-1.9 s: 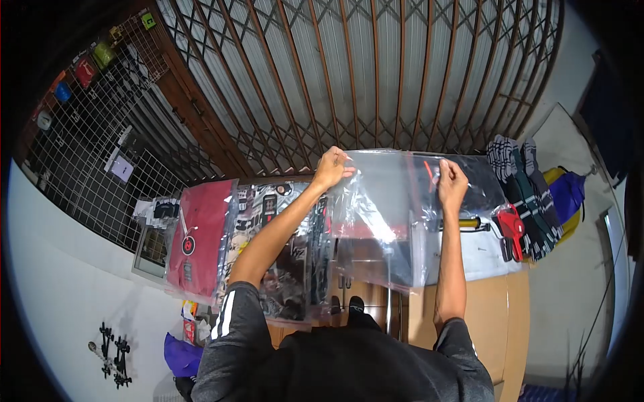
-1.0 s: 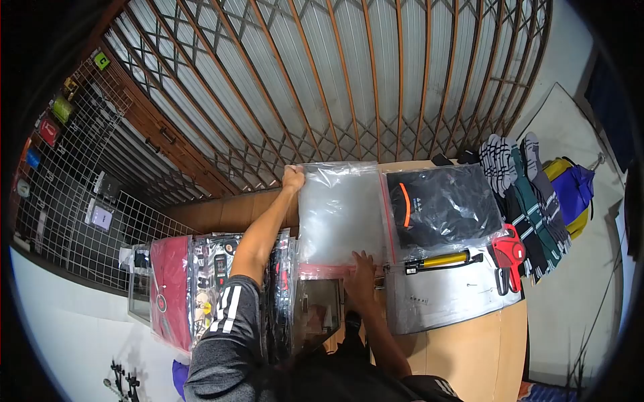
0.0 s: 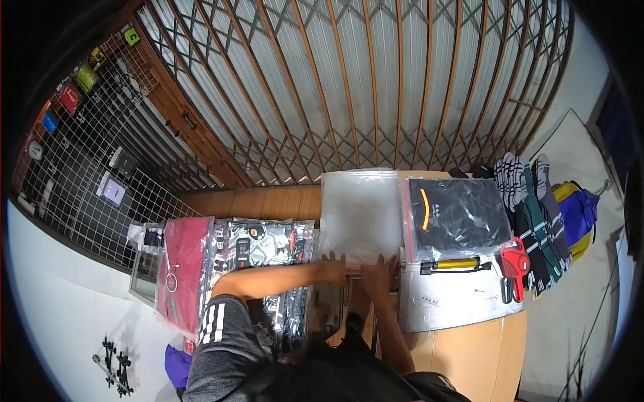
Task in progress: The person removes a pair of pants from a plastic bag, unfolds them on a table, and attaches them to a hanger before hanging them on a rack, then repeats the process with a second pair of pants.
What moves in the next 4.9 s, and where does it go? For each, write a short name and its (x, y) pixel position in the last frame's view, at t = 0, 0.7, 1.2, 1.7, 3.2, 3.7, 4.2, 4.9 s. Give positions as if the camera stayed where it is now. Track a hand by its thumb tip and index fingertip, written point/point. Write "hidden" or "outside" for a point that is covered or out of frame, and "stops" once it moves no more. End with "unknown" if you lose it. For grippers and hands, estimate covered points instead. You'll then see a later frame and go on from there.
left hand: (347, 288)/(347, 258) (337, 336)/(353, 309) outside/(264, 398) outside outside outside outside outside
right hand: (364, 268)/(381, 254) (345, 318)/(361, 302) (314, 389)/(323, 385) outside unknown

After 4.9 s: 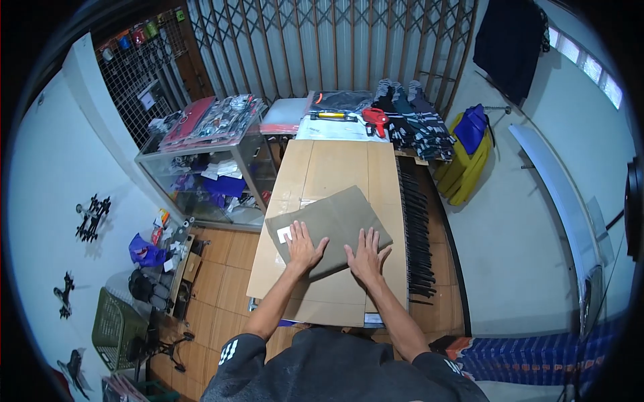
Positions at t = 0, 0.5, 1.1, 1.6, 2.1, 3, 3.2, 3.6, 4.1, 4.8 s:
olive khaki pants: (329, 231) (336, 221) (341, 213) (337, 221) (330, 247) (340, 251) (337, 251) (334, 249) (336, 297) (334, 308)
left hand: (327, 240)/(301, 223) (329, 219)/(312, 199) (322, 193)/(322, 187) (308, 260)/(308, 254) (303, 310)/(309, 299) (339, 191)/(330, 184) (342, 190)/(340, 184) (327, 267)/(331, 261) (324, 397)/(329, 393) outside
right hand: (348, 247)/(365, 231) (331, 253)/(354, 233) (330, 242)/(354, 225) (382, 274)/(387, 266) (362, 292)/(376, 284) unknown

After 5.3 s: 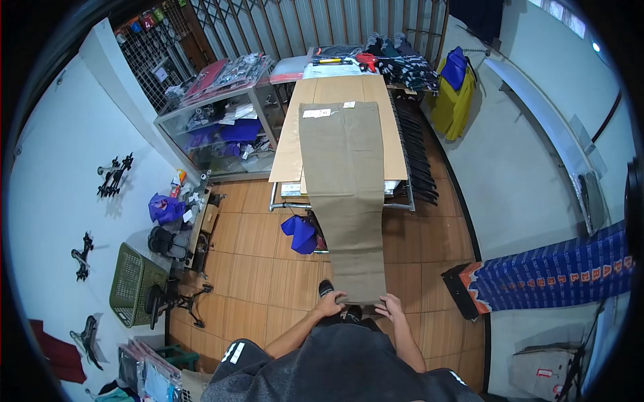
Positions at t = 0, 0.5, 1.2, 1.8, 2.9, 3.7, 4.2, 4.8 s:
olive khaki pants: (345, 196) (341, 145) stops
black clip hanger: hidden hidden (121, 176) (121, 176) (121, 176) (122, 175) (132, 176) (194, 198)
left hand: (344, 305)/(345, 294) (281, 312)/(283, 315) (223, 317)/(226, 315) (182, 265)/(184, 265) (111, 194)/(116, 194) (115, 192)/(118, 191) (127, 187)/(129, 189) (174, 191)/(177, 190)
right hand: (380, 297)/(381, 293) (380, 327)/(378, 330) (278, 268)/(278, 270) (248, 246)/(247, 244) (126, 163)/(127, 166) (125, 164)/(126, 166) (138, 161)/(137, 163) (212, 204)/(208, 205)

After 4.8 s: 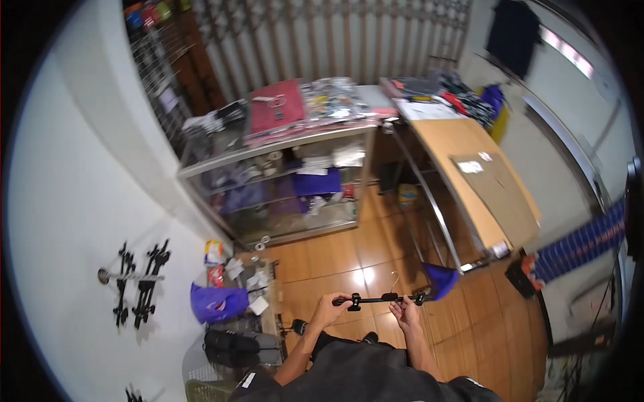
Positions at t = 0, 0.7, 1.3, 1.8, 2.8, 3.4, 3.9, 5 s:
black clip hanger: (386, 298) (502, 310) (547, 274) (521, 209) (479, 151) (476, 151) (479, 149) (471, 149)
left hand: (351, 302)/(350, 297) (481, 294)/(480, 291) (532, 246)/(530, 247) (494, 207)/(490, 209) (467, 159)/(453, 153) (464, 159)/(451, 153) (465, 159)/(452, 152) (460, 155)/(456, 155)
right hand: (405, 295)/(400, 298) (514, 335)/(506, 332) (565, 294)/(560, 291) (543, 208)/(541, 211) (500, 151)/(500, 152) (498, 151)/(498, 152) (492, 145)/(492, 139) (456, 139)/(454, 141)

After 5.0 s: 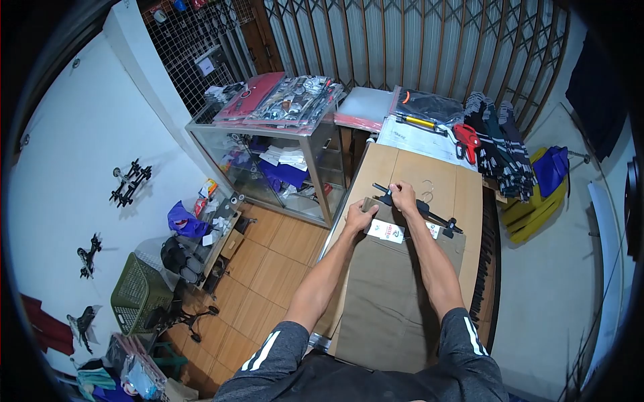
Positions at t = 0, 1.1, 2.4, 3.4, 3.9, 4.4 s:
olive khaki pants: (392, 286) (395, 289) (406, 296) stops
black clip hanger: (420, 209) (417, 215) (426, 218) stops
left hand: (377, 206)/(375, 205) (371, 210)/(362, 198) (469, 209)/(451, 215) (468, 206)/(453, 213) (407, 218)/(397, 203) (371, 222)/(374, 218)
right hand: (391, 184)/(392, 187) (413, 218)/(418, 205) (456, 246)/(466, 240) (460, 240)/(463, 240) (457, 245)/(465, 238) (463, 255)/(467, 245)

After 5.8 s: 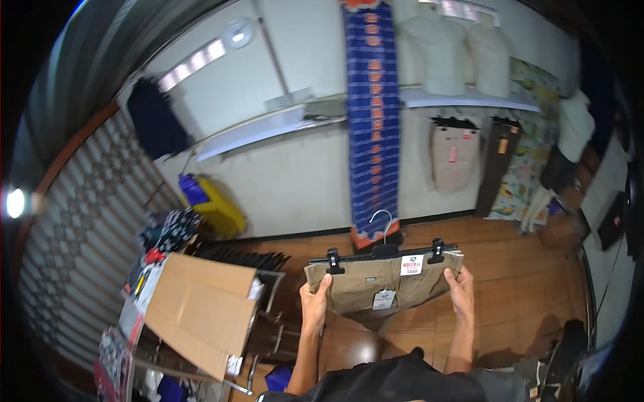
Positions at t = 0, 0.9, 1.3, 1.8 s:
olive khaki pants: (382, 289) (524, 226) (533, 188) (535, 163)
black clip hanger: (384, 252) (530, 202) (539, 171) (535, 147)
left hand: (328, 277)/(331, 276) (502, 197)/(501, 198) (513, 164)/(514, 165) (517, 143)/(517, 146)
right hand: (446, 270)/(444, 262) (554, 229)/(553, 227) (561, 194)/(559, 195) (554, 165)/(553, 166)

